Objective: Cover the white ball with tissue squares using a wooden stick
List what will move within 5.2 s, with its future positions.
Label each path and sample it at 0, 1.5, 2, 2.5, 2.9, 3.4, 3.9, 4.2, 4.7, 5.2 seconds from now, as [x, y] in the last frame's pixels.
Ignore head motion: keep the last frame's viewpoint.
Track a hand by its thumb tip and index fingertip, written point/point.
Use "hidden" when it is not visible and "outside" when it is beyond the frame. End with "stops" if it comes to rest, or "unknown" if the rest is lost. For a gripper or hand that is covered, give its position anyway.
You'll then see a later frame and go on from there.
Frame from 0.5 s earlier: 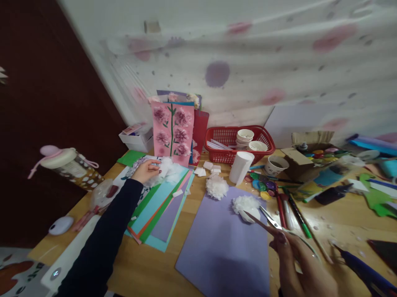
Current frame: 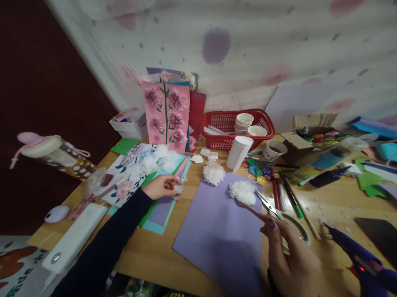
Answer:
pointed wooden stick: [259, 216] [243, 219] [239, 222] [241, 227] [252, 230] [254, 230] [280, 227] [281, 207] [279, 206] [273, 201]
small white tissue square: [178, 191] [185, 208] [212, 218] [217, 217] [218, 217] [220, 220] [229, 207] [243, 192] [247, 190] [245, 187]
left hand: [179, 195]/[180, 186] [185, 199]/[181, 199] [211, 212]/[212, 199] [218, 215]/[222, 203] [216, 218]/[220, 201] [222, 220]/[226, 199] [230, 209]/[230, 192] [239, 193]/[243, 178] [244, 188]/[249, 172] [240, 184]/[246, 172]
right hand: [268, 226]/[262, 218] [256, 228]/[248, 222] [261, 222]/[246, 221] [268, 225]/[253, 225] [286, 230]/[270, 229] [289, 230]/[272, 230] [324, 238]/[301, 232] [305, 216]/[288, 211] [296, 212]/[281, 208] [284, 207]/[273, 204]

